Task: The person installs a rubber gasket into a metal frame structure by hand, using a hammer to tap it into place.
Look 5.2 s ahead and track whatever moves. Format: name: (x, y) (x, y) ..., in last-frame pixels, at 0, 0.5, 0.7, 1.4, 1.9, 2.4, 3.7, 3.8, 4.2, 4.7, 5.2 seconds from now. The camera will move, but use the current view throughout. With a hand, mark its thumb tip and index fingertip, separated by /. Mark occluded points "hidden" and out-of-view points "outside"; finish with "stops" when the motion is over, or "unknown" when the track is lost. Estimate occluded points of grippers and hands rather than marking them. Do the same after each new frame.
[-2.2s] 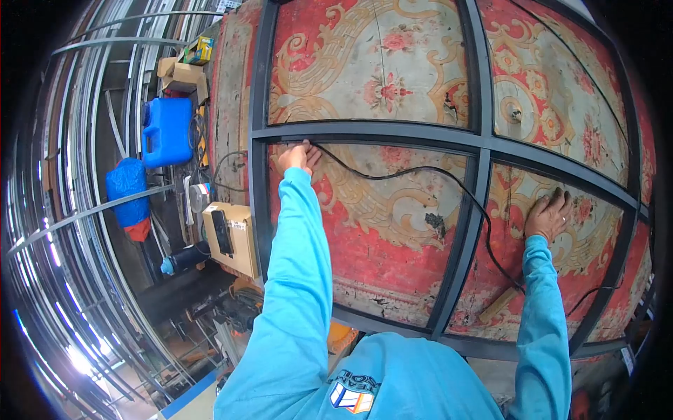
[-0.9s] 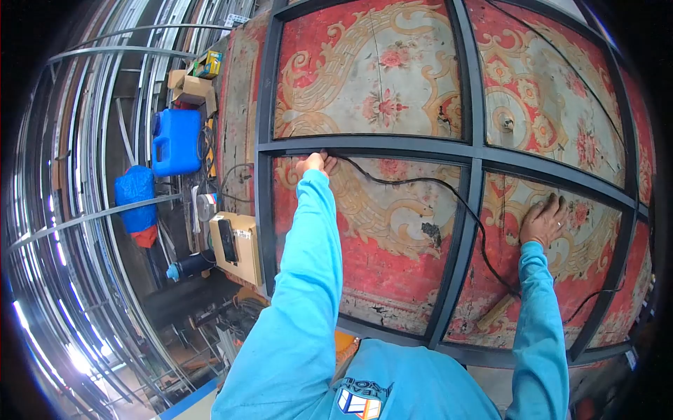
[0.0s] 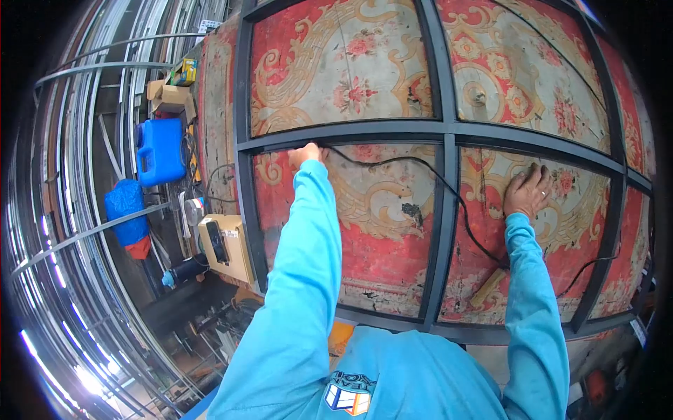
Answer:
left hand: (313, 144)/(304, 139) (326, 143)/(314, 137) (327, 141)/(311, 141) (347, 147)/(353, 146) (353, 147)/(359, 147) (364, 140)/(366, 144) (352, 141)/(349, 152) (352, 142)/(350, 154) (354, 137)/(350, 144) (357, 139)/(358, 148) (342, 136)/(344, 149)

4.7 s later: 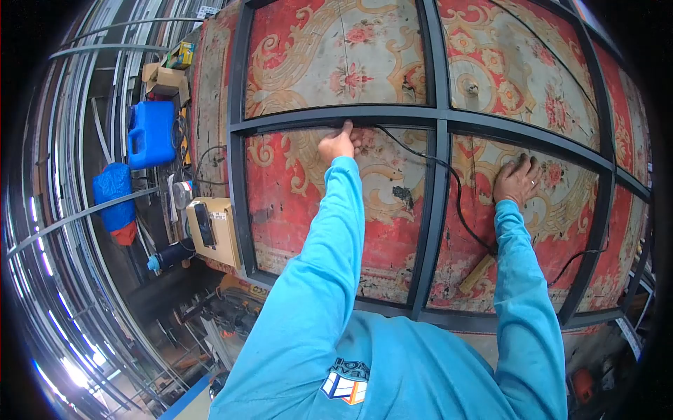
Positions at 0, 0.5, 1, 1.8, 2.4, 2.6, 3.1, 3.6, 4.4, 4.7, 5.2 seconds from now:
left hand: (351, 122)/(352, 131) (336, 119)/(337, 132) (325, 121)/(321, 135) (336, 121)/(335, 135) (321, 124)/(309, 138) (332, 127)/(312, 133) (330, 124)/(313, 130) (323, 126)/(308, 133) (274, 131)/(271, 137) (258, 130)/(258, 138) (256, 132)/(258, 137)

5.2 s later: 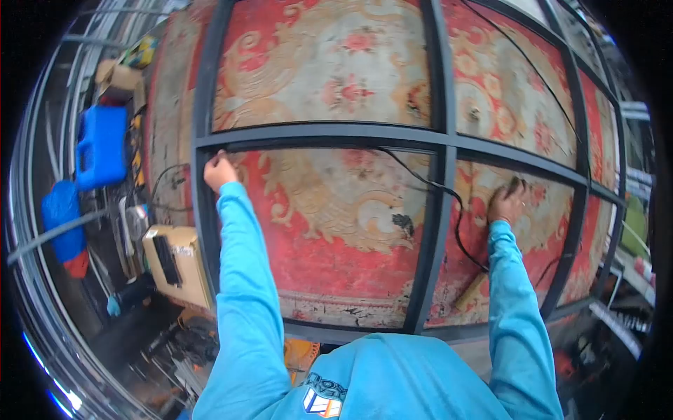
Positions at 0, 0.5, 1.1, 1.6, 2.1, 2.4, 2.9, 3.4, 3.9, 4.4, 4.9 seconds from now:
black rubber gasket strip: (461, 206) (456, 215) (472, 268) (472, 319) (492, 309) (494, 329) (564, 276) (524, 313) (528, 298) (463, 359) (428, 338)
left hand: (226, 148)/(228, 153) (427, 178)/(429, 177) (496, 339)/(505, 322) (461, 377)/(466, 371) (440, 364)/(438, 348) (439, 349)/(439, 345) (409, 356)/(408, 351) (353, 351)/(353, 353) (416, 348)/(412, 343) (427, 340)/(429, 332) (389, 271)/(386, 264)
right hand: (507, 185)/(520, 177) (506, 186)/(519, 178) (503, 192)/(518, 181) (515, 334)/(510, 325) (560, 309)/(564, 306) (538, 347)/(535, 341) (558, 314)/(570, 303) (607, 276)/(606, 277) (535, 351)/(536, 349) (524, 333)/(524, 334) (522, 249)/(532, 238)

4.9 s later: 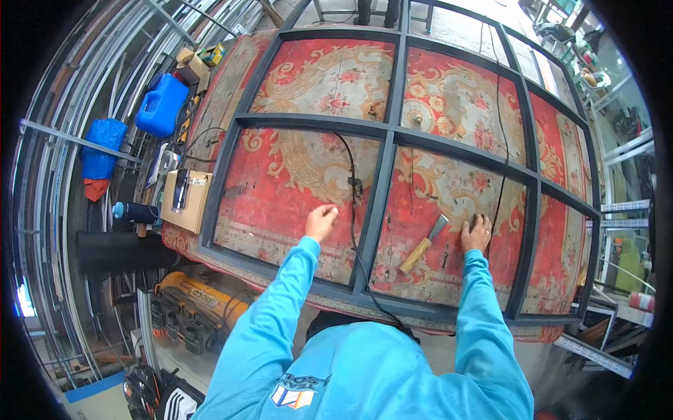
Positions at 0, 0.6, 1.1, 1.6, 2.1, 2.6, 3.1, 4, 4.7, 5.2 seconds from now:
black rubber gasket strip: (370, 294) (373, 285) (435, 249) (457, 211) (457, 210) (459, 210) (456, 210) (454, 198) (450, 200) (451, 203)
left hand: (337, 208)/(337, 209) (349, 137)/(351, 142) (346, 132)/(349, 137) (335, 131)/(337, 134) (337, 131)/(336, 136) (343, 133)/(339, 140) (347, 133)/(345, 139) (356, 134)/(356, 139) (359, 138)/(360, 143) (366, 137)/(367, 142)
right hand: (467, 225)/(477, 216) (392, 233)/(401, 234) (441, 189)/(443, 189) (470, 149)/(468, 149) (468, 151)/(465, 151) (466, 148)/(463, 148) (460, 147)/(457, 147) (452, 126)/(448, 126) (441, 123)/(437, 122) (431, 122)/(429, 117)

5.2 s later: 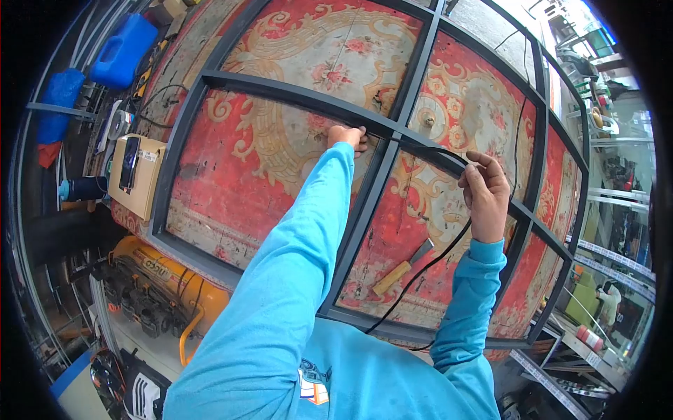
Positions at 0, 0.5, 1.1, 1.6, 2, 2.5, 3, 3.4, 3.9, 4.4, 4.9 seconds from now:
black rubber gasket strip: (450, 247) (452, 241) (447, 253) (442, 255) (438, 251) (443, 252) (444, 252) (439, 250) (428, 247) (419, 251) (413, 252)
left hand: (364, 129)/(364, 135) (364, 130)/(361, 133) (356, 122)/(360, 129) (351, 123)/(344, 133) (349, 123)/(336, 128) (332, 115)/(324, 123) (370, 130)/(367, 136) (370, 131)/(365, 137) (375, 133)/(365, 136) (381, 135)/(366, 136) (384, 137)/(369, 138)
right hand: (472, 167)/(469, 156) (471, 161)/(469, 149) (467, 183)/(467, 168) (464, 181)/(463, 170) (456, 179)/(455, 168) (469, 180)/(468, 171) (467, 175)/(466, 164) (461, 166)/(460, 153) (441, 160)/(441, 147) (434, 163)/(435, 150) (423, 177)/(426, 162)

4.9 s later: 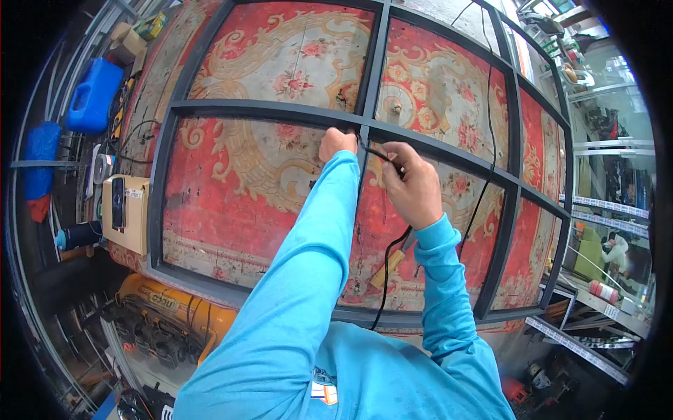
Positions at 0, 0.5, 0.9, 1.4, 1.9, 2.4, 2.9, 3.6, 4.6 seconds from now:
black rubber gasket strip: (400, 239) (404, 252) (402, 252) (363, 255) (363, 252) (347, 247) (349, 285) (329, 256) (336, 272)
left hand: (352, 133)/(339, 137) (323, 125)/(312, 131) (275, 116)/(265, 126) (346, 138)/(350, 146) (353, 130)/(352, 135) (350, 137)/(346, 134) (347, 140)/(343, 137) (349, 146)/(343, 144) (347, 131)/(342, 136)
right hand: (389, 164)/(391, 149) (398, 180)/(403, 164) (399, 182)/(402, 168) (356, 202)/(354, 191) (361, 202)/(358, 189) (350, 248)/(353, 229) (339, 249)/(342, 228) (335, 271)/(336, 254) (354, 134)/(377, 135)

